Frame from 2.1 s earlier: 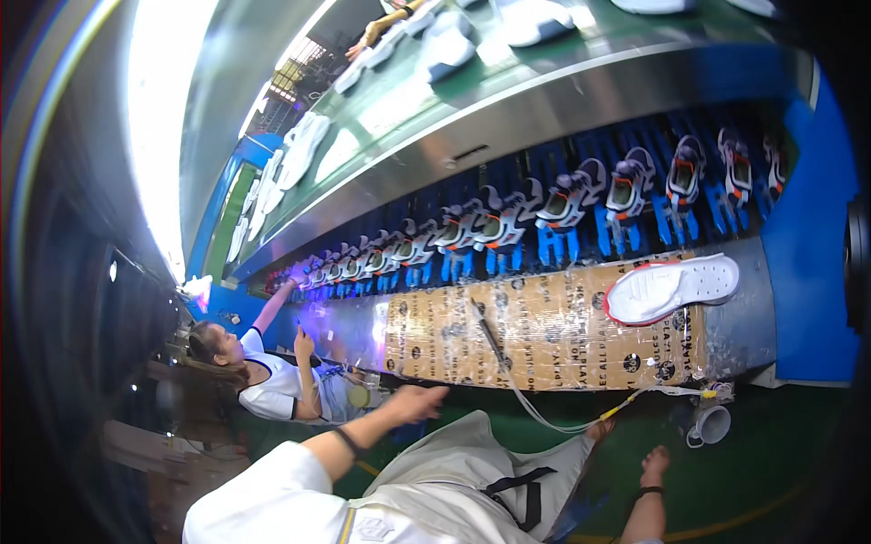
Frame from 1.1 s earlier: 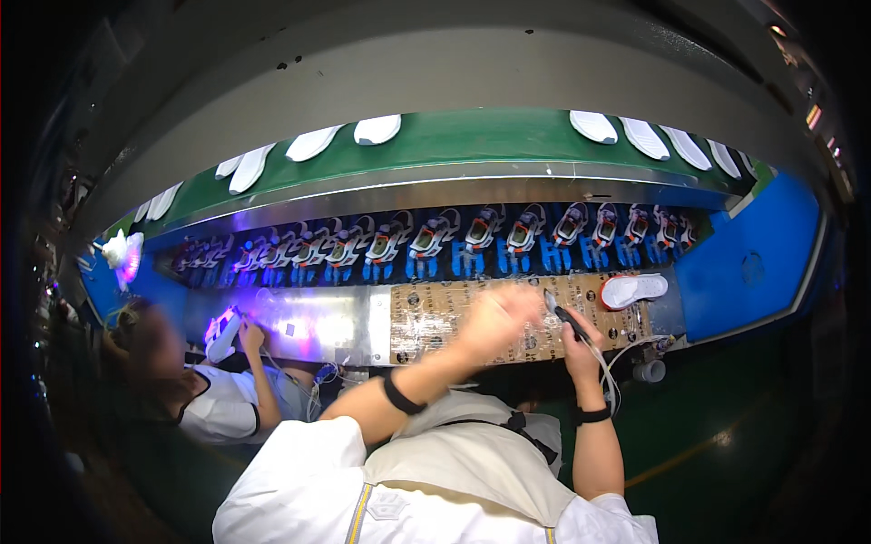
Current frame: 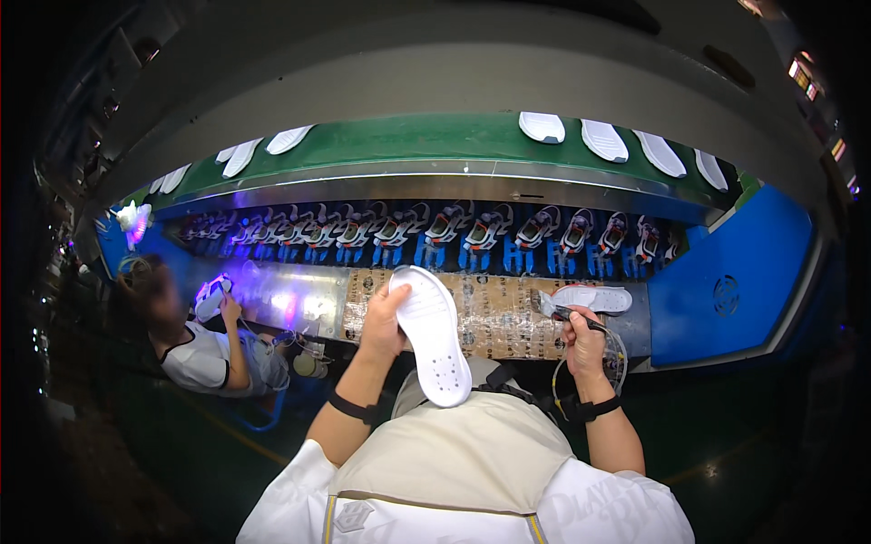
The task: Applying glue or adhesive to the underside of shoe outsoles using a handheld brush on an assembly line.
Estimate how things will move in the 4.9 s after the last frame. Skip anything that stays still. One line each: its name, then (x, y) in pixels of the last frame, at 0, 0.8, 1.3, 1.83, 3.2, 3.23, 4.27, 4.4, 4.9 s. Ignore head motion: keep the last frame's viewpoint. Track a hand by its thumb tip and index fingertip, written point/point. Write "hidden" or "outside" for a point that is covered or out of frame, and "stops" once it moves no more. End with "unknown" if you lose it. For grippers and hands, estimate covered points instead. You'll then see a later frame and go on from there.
black glue brush with hose: (572, 316) (482, 265) (486, 257) (465, 282) (462, 324) (464, 313) (453, 311) (466, 294) (466, 295)
white shoe outsole: (433, 335) (464, 298) (459, 301) (430, 290) (437, 241) (441, 243) (409, 271) (385, 272) (437, 318)
left hand: (405, 281)/(418, 279) (423, 266)/(462, 254) (418, 266)/(465, 259) (382, 260)/(424, 241) (406, 179)/(466, 201) (412, 179)/(469, 199) (400, 223)/(432, 242) (344, 246)/(391, 241) (420, 319)/(447, 315)
right hand: (571, 313)/(568, 309) (475, 268)/(474, 261) (475, 266)/(471, 254) (452, 304)/(443, 287) (455, 334)/(436, 317) (456, 328)/(438, 309) (457, 323)/(445, 310) (462, 307)/(457, 294) (457, 298)/(462, 298)

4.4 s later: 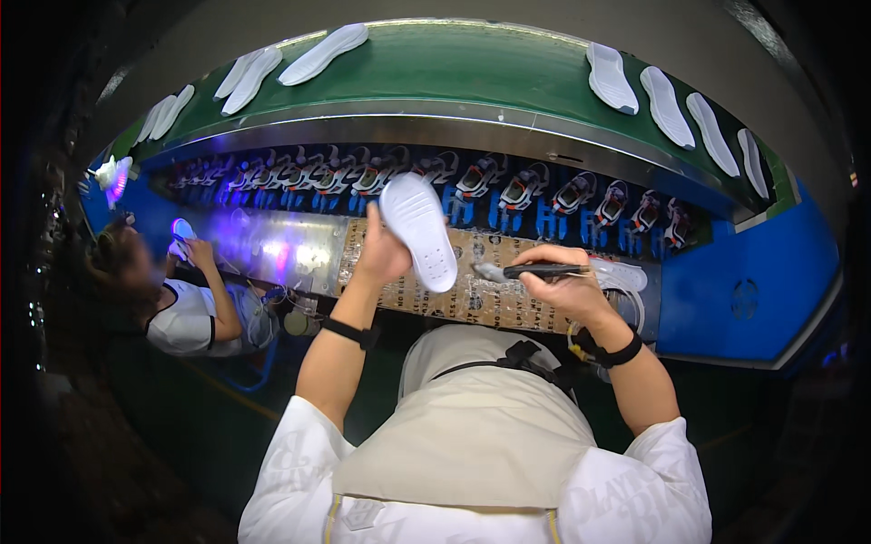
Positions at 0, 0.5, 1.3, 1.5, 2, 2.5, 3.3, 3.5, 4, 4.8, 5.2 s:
black glue brush with hose: (531, 271) (510, 264) (515, 236) (497, 247) (486, 313) (493, 319) (526, 315) (562, 303) (558, 313) (565, 258) (497, 249)
white shoe outsole: (419, 231) (466, 284) (481, 262) (464, 254) (444, 221) (456, 200) (487, 230) (517, 142) (551, 77) stops
white shoe outsole: (323, 53) (323, 53) (323, 53) (323, 53) (323, 53) (323, 53) (323, 53) (323, 53) (357, 106) (422, 209) (436, 287)
left hand: (369, 198)/(427, 194) (446, 282)/(476, 281) (448, 259)/(498, 257) (438, 252)/(487, 249) (415, 227)/(468, 216) (404, 196)/(478, 199) (457, 204)/(499, 224) (489, 110)/(552, 144) (338, 55)/(316, 57) (363, 184)/(378, 164) (395, 240)/(461, 241)
right hand: (519, 283)/(514, 267) (497, 266)/(500, 265) (502, 234)/(507, 216) (486, 257)/(480, 236) (476, 328)/(462, 310) (485, 330)/(467, 311) (515, 329)/(501, 311) (542, 317)/(543, 288) (547, 321)/(548, 297) (568, 258)/(560, 244) (495, 249)/(488, 237)

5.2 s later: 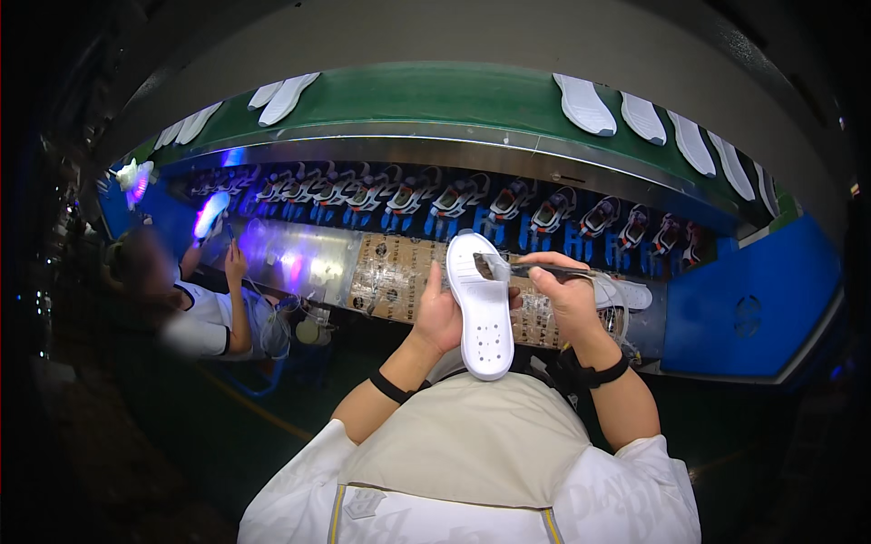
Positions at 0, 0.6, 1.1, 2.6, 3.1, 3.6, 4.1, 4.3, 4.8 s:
black glue brush with hose: (533, 269) (484, 296) (473, 318) (496, 287) (492, 290) (505, 288) (481, 318) (493, 261) (465, 327)
white shoe outsole: (480, 305) (463, 284) (426, 255) (455, 251) (419, 249) (452, 309) (465, 258) (465, 261) (436, 230)
left hand: (432, 259)/(497, 262) (418, 244)/(465, 232) (376, 217)/(447, 213) (483, 193)/(491, 221) (404, 197)/(448, 216) (436, 293)/(466, 304) (442, 259)/(481, 253) (437, 260)/(474, 251) (407, 231)/(457, 222)
right hand: (533, 270)/(525, 258) (472, 305)/(461, 290) (468, 330)/(452, 312) (489, 298)/(466, 278) (485, 304)/(471, 288) (499, 286)/(498, 282) (478, 321)/(473, 307) (484, 267)/(483, 245) (457, 339)/(442, 322)

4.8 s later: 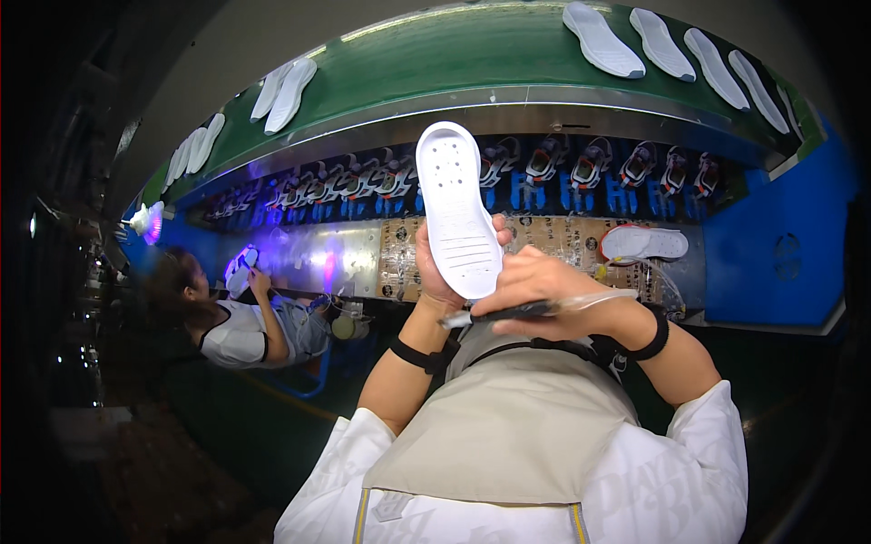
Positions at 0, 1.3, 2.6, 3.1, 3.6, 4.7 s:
black glue brush with hose: (506, 313) (518, 309) (560, 265) (550, 230) (464, 245) (460, 283)
white shoe outsole: (457, 211) (489, 206) (494, 45) stops
white shoe outsole: (290, 95) (290, 95) (280, 121) (448, 281) (461, 264) (382, 207)
left hand: (429, 215)/(481, 196) (450, 185)/(497, 203) (256, 127)/(263, 123) (419, 238)/(450, 232) (409, 228)/(458, 209) (318, 183)/(384, 152)
right hand: (499, 327)/(481, 311) (515, 325)/(488, 311) (552, 276)/(547, 258) (542, 236)/(535, 222) (453, 253)/(439, 236) (458, 300)/(431, 289)

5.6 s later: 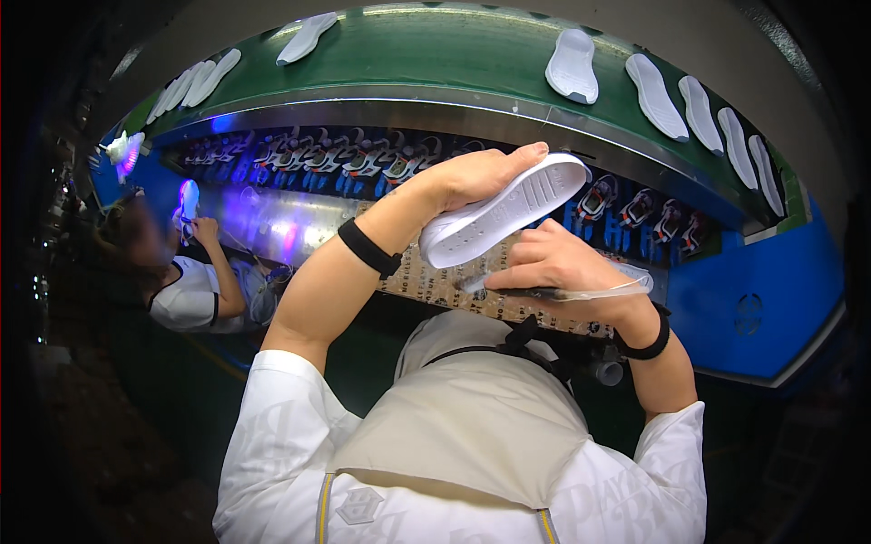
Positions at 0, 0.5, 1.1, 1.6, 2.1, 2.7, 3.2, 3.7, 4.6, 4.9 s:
black glue brush with hose: (524, 290) (516, 277) (512, 259) (462, 248) (467, 266) (450, 293) (453, 315) (461, 302) (494, 300) (517, 284)
white shoe outsole: (504, 212) (464, 211) (451, 267) (456, 268) (443, 258) (412, 210) (399, 178) (450, 198) (446, 64) (472, 53)
left hand: (543, 147)/(536, 188) (484, 153)/(495, 189) (429, 261)/(458, 263) (425, 279)/(462, 268) (423, 266)/(455, 253) (381, 218)/(435, 200) (349, 186)/(427, 172) (403, 180)/(454, 191) (415, 38)/(479, 39) (381, 62)/(406, 74)
right hand: (518, 302)/(492, 286) (511, 296)/(491, 276) (500, 261)/(497, 258) (451, 250)/(456, 247) (453, 275)/(449, 265) (440, 316)/(420, 297) (450, 334)/(419, 316) (456, 317)/(432, 300) (482, 314)/(473, 285) (502, 295)/(500, 267)

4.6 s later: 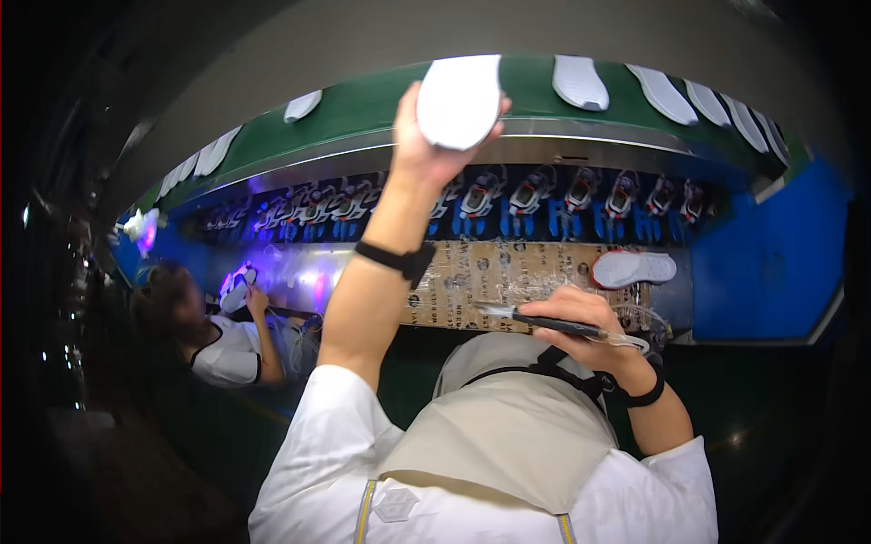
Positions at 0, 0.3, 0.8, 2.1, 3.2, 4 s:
black glue brush with hose: (547, 322) (566, 302) (561, 289) (467, 269) (475, 309) (510, 289)
white shoe outsole: (459, 101) (483, 85) stops
white shoe outsole: (302, 105) hidden hidden (454, 295) (391, 233) (465, 241)
left hand: (420, 77)/(482, 66) (388, 104)/(413, 111) (281, 101)/(280, 99) (404, 260)/(449, 239) (328, 197)/(422, 187) (489, 174)/(504, 214)
right hand: (538, 337)/(526, 312) (553, 315)/(547, 289) (551, 298)/(548, 277) (461, 296)/(445, 280) (470, 337)/(442, 320) (507, 304)/(481, 287)

